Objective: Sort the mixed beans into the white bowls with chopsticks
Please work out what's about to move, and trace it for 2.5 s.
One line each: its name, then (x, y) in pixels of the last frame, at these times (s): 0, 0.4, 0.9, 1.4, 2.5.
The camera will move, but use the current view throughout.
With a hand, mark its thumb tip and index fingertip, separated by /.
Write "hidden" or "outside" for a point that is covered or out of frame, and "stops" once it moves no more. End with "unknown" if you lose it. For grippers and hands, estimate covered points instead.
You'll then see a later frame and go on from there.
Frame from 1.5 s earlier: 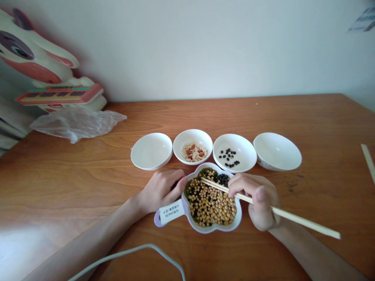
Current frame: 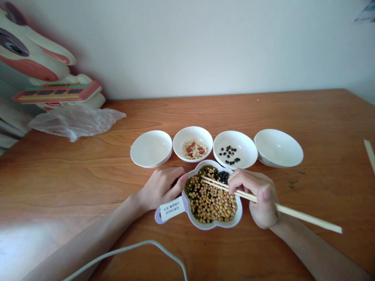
right hand: (266, 191)/(233, 199) (262, 194)/(231, 199) (254, 183)/(232, 196) (264, 184)/(232, 195) (267, 183)/(236, 198)

